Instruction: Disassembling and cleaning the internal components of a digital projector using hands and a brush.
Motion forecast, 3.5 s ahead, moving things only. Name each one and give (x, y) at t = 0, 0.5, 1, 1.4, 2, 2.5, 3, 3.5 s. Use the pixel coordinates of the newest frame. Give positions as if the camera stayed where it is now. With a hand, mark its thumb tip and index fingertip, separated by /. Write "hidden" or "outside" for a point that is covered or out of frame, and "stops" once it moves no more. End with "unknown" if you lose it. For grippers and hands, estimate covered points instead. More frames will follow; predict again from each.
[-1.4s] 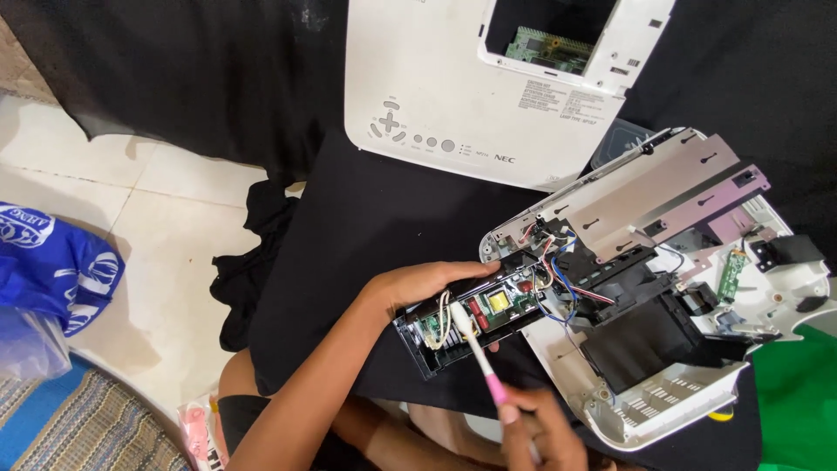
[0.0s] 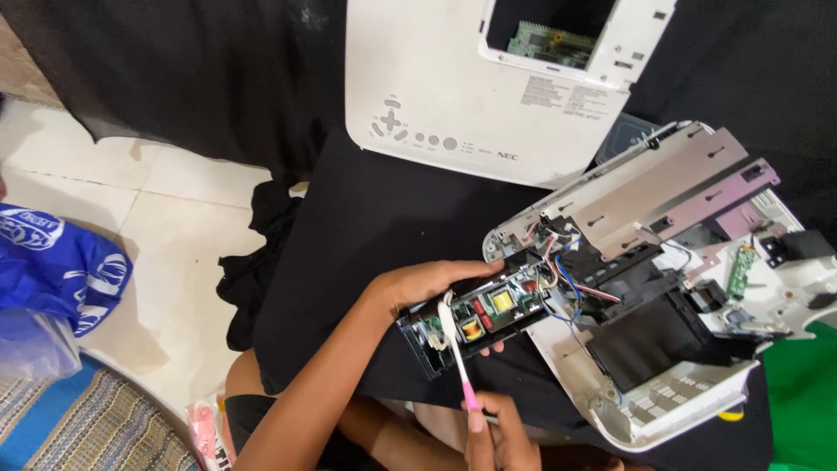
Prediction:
pink and white toothbrush: (464, 377) (464, 377) (467, 390) (453, 402) (477, 410) (552, 442) (433, 378) (432, 368)
left hand: (499, 264)/(513, 302) (498, 260)/(508, 308) (496, 262)/(510, 290) (500, 258)/(513, 298) (505, 266)/(518, 310) (492, 266)/(510, 284) (488, 271)/(509, 266) (482, 269)/(509, 262)
right hand: (476, 407)/(459, 410) (478, 408)/(464, 414) (482, 422)/(466, 431) (468, 433)/(456, 439) (495, 447)/(485, 440) (520, 449)/(518, 461) (443, 357)/(446, 340) (441, 353)/(438, 339)

